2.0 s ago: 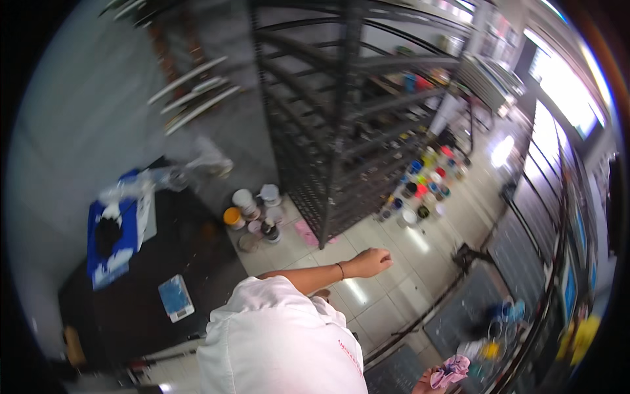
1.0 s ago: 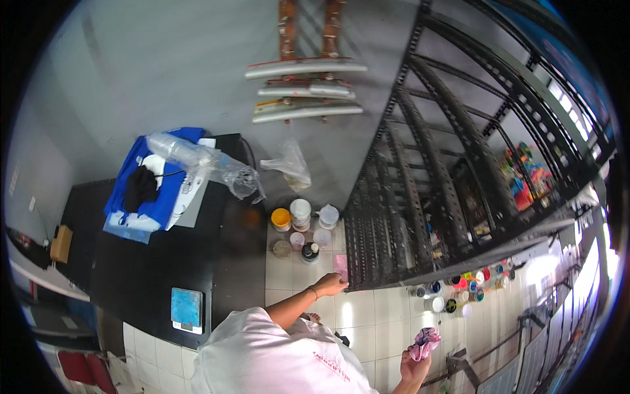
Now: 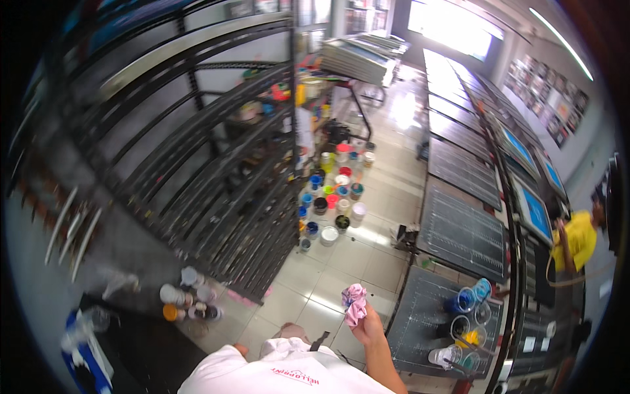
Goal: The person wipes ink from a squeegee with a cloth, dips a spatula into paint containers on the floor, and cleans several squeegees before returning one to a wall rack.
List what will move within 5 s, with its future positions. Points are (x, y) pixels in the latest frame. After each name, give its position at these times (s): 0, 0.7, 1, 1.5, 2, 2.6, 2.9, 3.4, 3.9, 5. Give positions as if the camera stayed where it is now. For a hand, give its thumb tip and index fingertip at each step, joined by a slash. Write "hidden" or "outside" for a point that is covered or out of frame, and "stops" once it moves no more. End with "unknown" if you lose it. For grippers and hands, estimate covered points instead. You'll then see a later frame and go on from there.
crumpled pink cloth: (354, 303) (404, 225) (420, 188) (432, 138) (435, 121) (426, 90) (424, 78) (428, 76) (423, 61) (402, 40)
left hand: (246, 357)/(241, 354) (326, 236)/(321, 242) (339, 213)/(333, 217) (336, 172)/(334, 177) (389, 131)/(386, 135) (403, 98)/(402, 101) (404, 88)/(404, 91) (414, 68)/(412, 70) (408, 45)/(406, 45) (400, 44)/(399, 43)
right hand: (363, 298)/(355, 294) (410, 226)/(404, 223) (425, 188)/(421, 186) (437, 139)/(434, 136) (437, 122)/(435, 121) (427, 90)/(425, 89) (425, 78)/(424, 78) (429, 77)/(428, 76) (424, 61)/(423, 60) (403, 39)/(400, 40)

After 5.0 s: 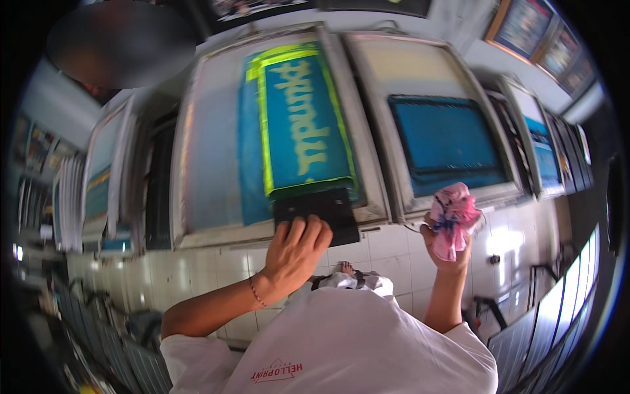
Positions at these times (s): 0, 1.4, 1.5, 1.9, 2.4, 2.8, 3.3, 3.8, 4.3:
crumpled pink cloth: (453, 220) (335, 255) (284, 258) (188, 265) (129, 278) (95, 275) (72, 270) (59, 279) (61, 274)
black squeegee with neon yellow ink: (315, 212) (154, 261) (144, 283) (121, 340) (101, 331) (88, 327) (74, 316) (68, 314) (65, 315)
left hand: (313, 240)/(318, 225) (151, 289)/(152, 262) (146, 308)/(144, 282) (135, 357)/(128, 337) (111, 336)/(108, 329) (95, 330)/(95, 327) (78, 317)/(79, 316) (72, 314)/(73, 315) (68, 313)/(69, 314)
right hand: (463, 225)/(447, 203) (338, 244)/(353, 251) (278, 240)/(294, 246) (183, 260)/(181, 268) (127, 275)/(128, 279) (94, 272)/(95, 277) (71, 267)/(73, 272) (58, 277)/(59, 280) (60, 274)/(62, 276)

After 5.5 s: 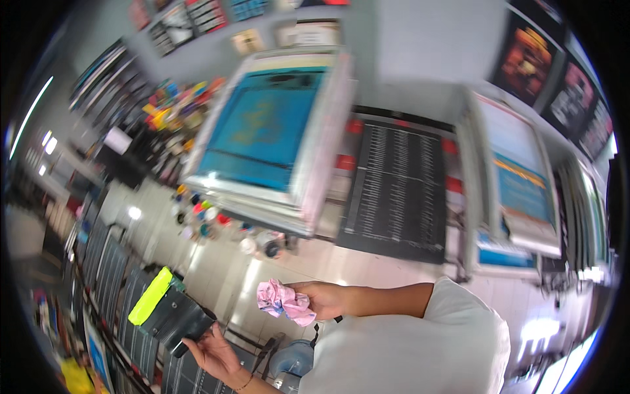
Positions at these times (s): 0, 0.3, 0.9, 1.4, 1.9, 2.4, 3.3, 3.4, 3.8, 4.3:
crumpled pink cloth: (285, 301) (443, 293) (571, 319) hidden hidden hidden hidden hidden hidden hidden
black squeegee with neon yellow ink: (171, 313) (313, 295) (593, 247) hidden hidden hidden hidden hidden hidden hidden
printing screen with lettering and neon yellow ink: (587, 212) (587, 212) (587, 212) (587, 212) (587, 212) (587, 212) (587, 212) (587, 212) (584, 226) (584, 225)
left hand: (183, 342)/(183, 321) (291, 335)/(301, 301) (584, 252)/(585, 248) unknown
right hand: (287, 289)/(272, 295) (454, 287)/(430, 283) (572, 322)/(571, 313) unknown

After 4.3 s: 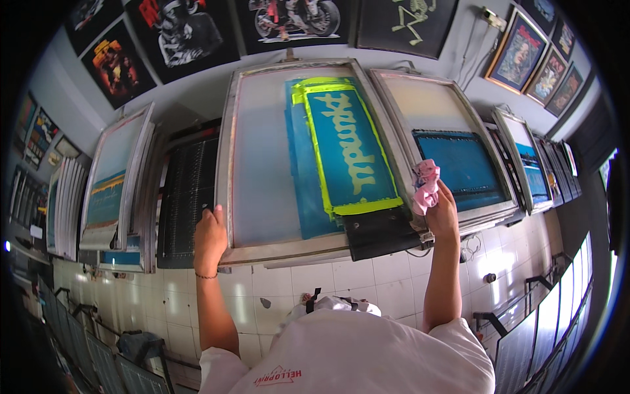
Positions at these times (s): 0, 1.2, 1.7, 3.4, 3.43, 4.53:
crumpled pink cloth: (425, 186) (492, 205) (518, 378) outside outside outside
black squeegee with neon yellow ink: (379, 229) (431, 248) (489, 344) outside outside hidden
printing screen with lettering and neon yellow ink: (313, 158) (365, 145) (534, 271) outside outside (480, 379)
left hand: (219, 206)/(215, 220) (238, 175)/(240, 200) (502, 164)/(479, 172) (483, 372)/(479, 366) (482, 371)/(479, 368) (294, 192)/(294, 188)
right hand: (434, 184)/(426, 173) (496, 205)/(491, 201) (518, 386)/(523, 376) outside outside (456, 355)/(460, 347)

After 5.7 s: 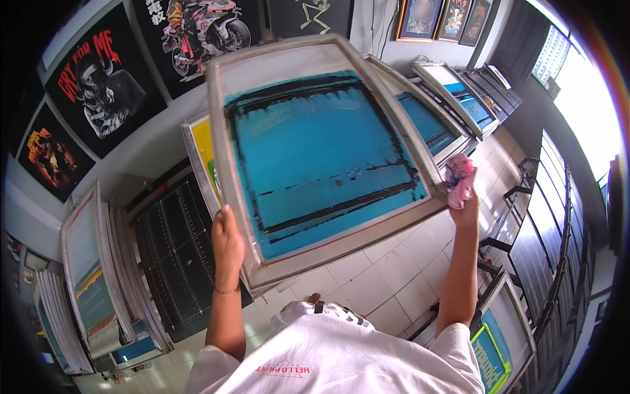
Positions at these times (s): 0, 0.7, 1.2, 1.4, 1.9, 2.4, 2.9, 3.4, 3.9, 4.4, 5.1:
crumpled pink cloth: (460, 180) (513, 177) (499, 171) (497, 174) (471, 181) (427, 211) (404, 222) (394, 211) (385, 198) (289, 242) (153, 390)
blue printing screen with black ink: (323, 158) (412, 115) (404, 113) (401, 113) (386, 113) (386, 113) (386, 113) (386, 113) (386, 113) (386, 113) hidden
silver squeegee with green blade: hidden (330, 232) (330, 232) (330, 232) (330, 232) (322, 232) (314, 191) (245, 189) (228, 237) (185, 358) outside
left hand: (222, 207)/(233, 221) (363, 130)/(362, 146) (373, 136)/(371, 148) (377, 138)/(374, 152) (398, 168)/(389, 175) (328, 253)/(326, 234) (304, 213)/(296, 205) (231, 199)/(234, 196) (211, 256)/(220, 245) (186, 363)/(195, 350) outside
right hand: (462, 179)/(458, 177) (515, 181)/(514, 174) (503, 176)/(498, 170) (501, 177)/(496, 171) (478, 176)/(465, 168) (431, 210)/(419, 203) (409, 222)/(396, 212) (399, 211)/(385, 204) (385, 191)/(371, 193) (283, 238)/(277, 254) (149, 387)/(151, 390)

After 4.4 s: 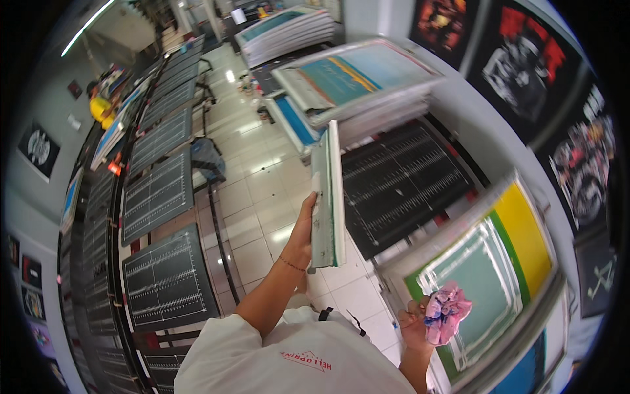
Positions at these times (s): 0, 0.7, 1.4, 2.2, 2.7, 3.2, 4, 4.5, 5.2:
crumpled pink cloth: (446, 313) (258, 135) (219, 74) (218, 53) (231, 45) (239, 46) (248, 57) (246, 56) (242, 49)
silver squeegee with green blade: (328, 195) (180, 139) (172, 88) (185, 53) (191, 46) (189, 45) (199, 38) stops
left hand: (315, 191)/(332, 205) (177, 149)/(186, 148) (167, 98)/(173, 96) (181, 58)/(184, 58) (188, 50)/(191, 51) (187, 49)/(189, 50) (196, 39)/(198, 40) (196, 40)/(198, 41) (192, 42)/(195, 43)
right hand: (449, 307)/(437, 303) (262, 131)/(259, 133) (221, 71)/(219, 72) (220, 52)/(219, 52) (232, 45)/(231, 45) (240, 45)/(240, 46) (249, 56)/(248, 56) (247, 56)/(247, 56) (242, 48)/(243, 49)

